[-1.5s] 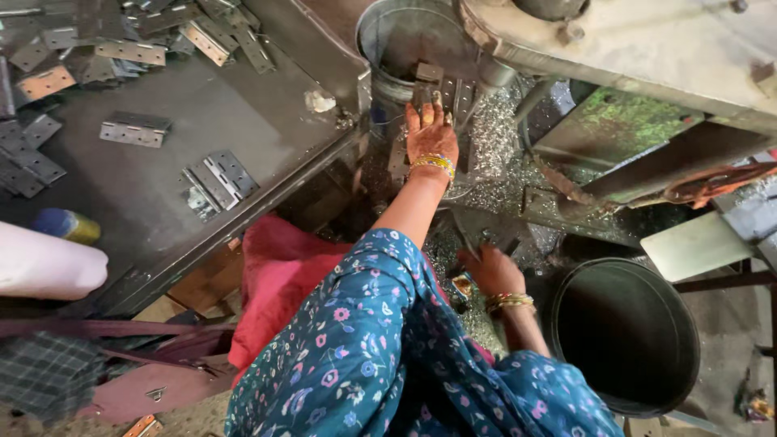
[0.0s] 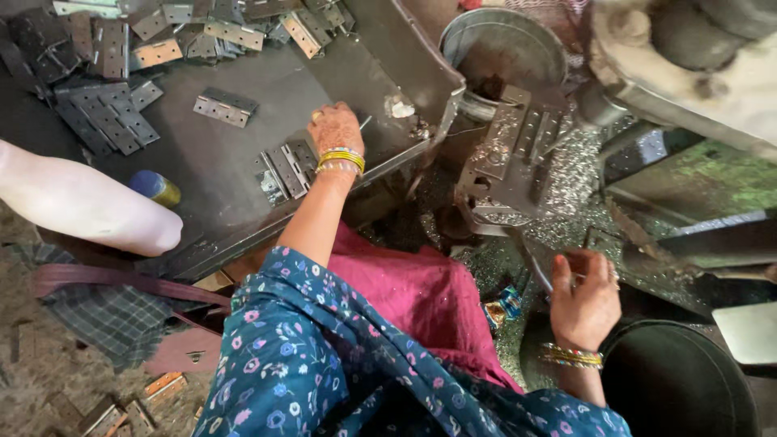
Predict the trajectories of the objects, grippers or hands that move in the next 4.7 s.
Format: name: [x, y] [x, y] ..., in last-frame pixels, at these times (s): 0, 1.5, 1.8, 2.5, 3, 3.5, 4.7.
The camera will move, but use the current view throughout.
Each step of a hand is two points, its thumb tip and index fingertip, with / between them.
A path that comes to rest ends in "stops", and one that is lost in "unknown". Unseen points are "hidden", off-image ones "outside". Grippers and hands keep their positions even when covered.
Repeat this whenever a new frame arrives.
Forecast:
bent metal lever handle: [540, 274] [419, 236] [425, 243] [407, 285] [386, 281] hidden [357, 255]
steel hinge: [358, 123] [401, 108] [400, 118] [393, 135] [372, 137] hidden [360, 158]
left hand: [342, 118]/[339, 113] [418, 144]/[413, 126] [417, 153]/[413, 137] [402, 180]/[403, 169] [381, 173]/[390, 152] [354, 192]/[364, 178] [357, 191]/[360, 162]
right hand: [561, 257]/[573, 257] [408, 250]/[423, 263] [418, 266]/[433, 277] [394, 299]/[410, 307] [375, 309]/[391, 317] [356, 316]/[369, 311] [339, 282]/[368, 285]

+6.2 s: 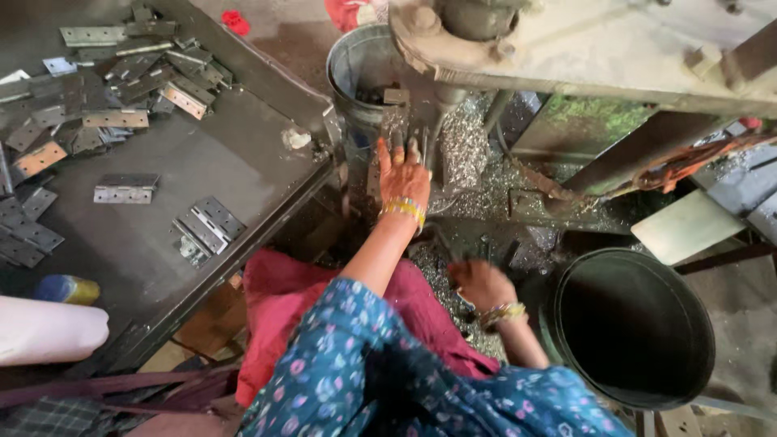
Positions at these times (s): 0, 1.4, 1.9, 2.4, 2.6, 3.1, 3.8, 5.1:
bent metal lever handle: [446, 252] hidden [484, 238] [478, 233] [467, 233] [452, 224] [452, 229] [462, 232]
steel hinge: [398, 131] [352, 148] hidden hidden hidden hidden hidden hidden
steel hinge: [126, 188] [126, 188] [108, 168] [185, 164] [236, 135] [409, 132] [407, 115] [421, 89]
left hand: [422, 172]/[417, 166] [368, 164]/[361, 154] [189, 166]/[120, 156] [196, 160]/[199, 155] [255, 148]/[259, 144] [430, 169]/[420, 155] [430, 156]/[420, 138] [438, 129]/[433, 108]
right hand: [451, 275]/[463, 279] [479, 261]/[483, 253] [506, 218]/[516, 218] [498, 210]/[506, 214] [478, 219]/[489, 219] [449, 235]/[468, 226] [452, 247]/[467, 254] [462, 248]/[473, 254]

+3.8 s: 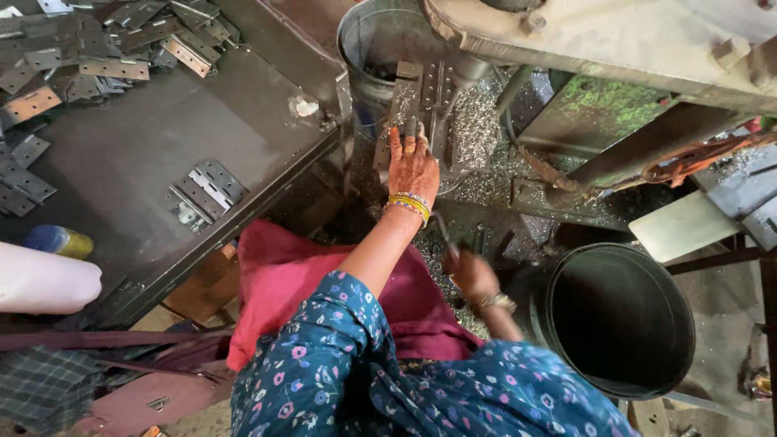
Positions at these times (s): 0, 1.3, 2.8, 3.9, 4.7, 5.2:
bent metal lever handle: [446, 235] [456, 239] [482, 196] [468, 226] [474, 226] [503, 205]
steel hinge: [410, 129] [424, 101] [440, 117] [440, 94] [442, 74] [311, 132]
left hand: [430, 160]/[420, 140] [440, 131]/[437, 108] [447, 152]/[434, 150] [451, 125]/[445, 110] [455, 113]/[448, 99] [327, 155]/[326, 151]
right hand: [444, 254]/[459, 262] [454, 256]/[465, 262] [497, 177]/[504, 173] [465, 246]/[476, 250] [468, 247]/[479, 251] [540, 191]/[554, 181]

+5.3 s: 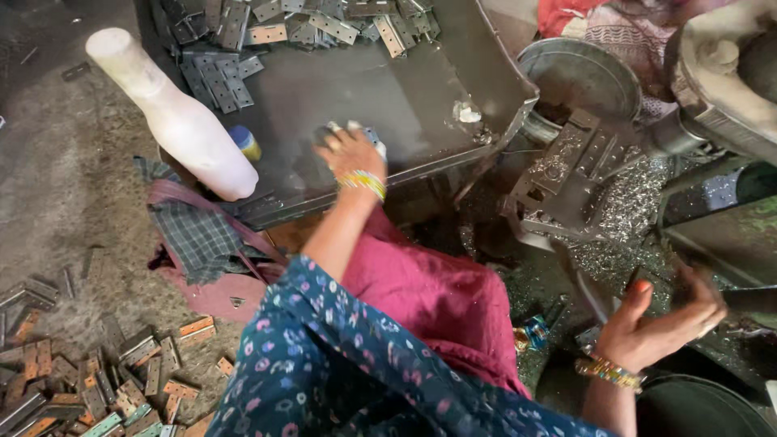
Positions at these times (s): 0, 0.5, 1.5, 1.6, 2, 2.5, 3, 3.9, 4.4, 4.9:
bent metal lever handle: [588, 291] [588, 291] [533, 306] [535, 302] [534, 303] [534, 301] [537, 299] [526, 296] [579, 288] [579, 288]
steel hinge: [370, 140] [376, 151] [563, 183] [566, 178] [569, 175] [576, 161] [579, 158] [579, 146] [578, 205] [601, 192]
left hand: [385, 147]/[369, 129] [373, 137]/[374, 126] [559, 223]/[553, 197] [560, 219]/[555, 196] [564, 208]/[564, 185] [562, 197]/[562, 181] [567, 184]/[566, 172] [569, 182]/[573, 162] [540, 228]/[545, 212] [568, 204]/[577, 190]
right hand: [641, 286]/[678, 283] [621, 285]/[642, 287] [517, 313]/[524, 331] [529, 310]/[531, 328] [523, 312]/[526, 329] [523, 313]/[524, 331] [531, 309]/[532, 329] [520, 307]/[526, 325] [614, 282]/[637, 278] [622, 280]/[634, 276]

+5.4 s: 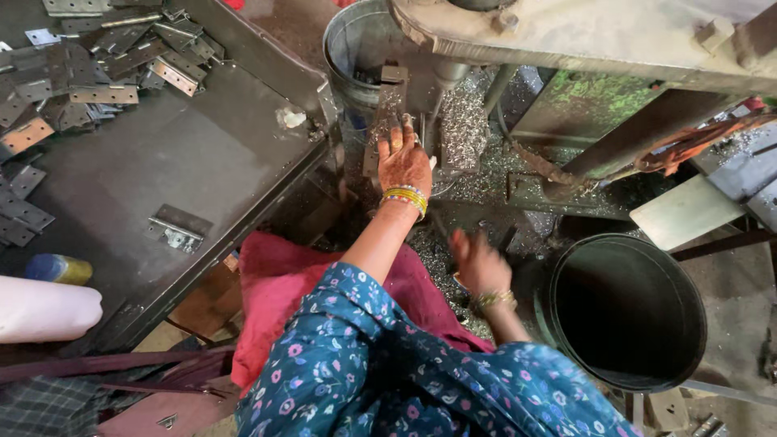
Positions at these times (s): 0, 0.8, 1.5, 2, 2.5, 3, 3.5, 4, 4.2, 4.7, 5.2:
steel hinge: [396, 129] [395, 119] [397, 104] [395, 97] [316, 154] hidden hidden hidden hidden hidden hidden
steel hinge: [180, 227] [180, 227] [180, 227] [180, 227] [180, 227] [180, 227] [365, 133] [410, 133] [415, 142] [414, 135] [403, 129]
left hand: [428, 156]/[414, 144] [416, 153]/[411, 150] [420, 133]/[416, 118] [418, 125]/[415, 106] [324, 182]/[320, 164] [183, 195]/[156, 194] [360, 140]/[362, 125] [419, 158]/[415, 156] [422, 169]/[416, 161] [421, 153]/[415, 153] [421, 153]/[414, 145]
right hand: [455, 233]/[473, 234] [454, 251]/[461, 245] [451, 245]/[458, 262] [454, 249]/[457, 270] [514, 211]/[507, 208] [493, 193]/[497, 190] [474, 194]/[483, 192] [465, 208]/[476, 206] [464, 212]/[473, 213] [460, 225]/[473, 224] [461, 242]/[479, 258]

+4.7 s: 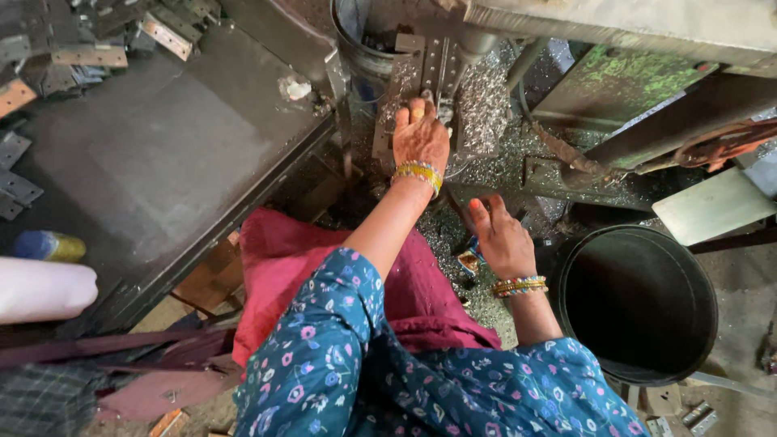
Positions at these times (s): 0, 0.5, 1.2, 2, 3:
steel hinge: [435, 109] [423, 102] [410, 75] [429, 117] [422, 97]
left hand: [437, 128]/[431, 128] [437, 129]/[430, 119] [434, 117]/[430, 104] [434, 148]/[426, 125] [438, 130]/[429, 124]
right hand: [477, 208]/[489, 206] [474, 224]/[491, 240] [456, 235]/[465, 247] [485, 184]/[500, 175] [472, 204]/[485, 210]

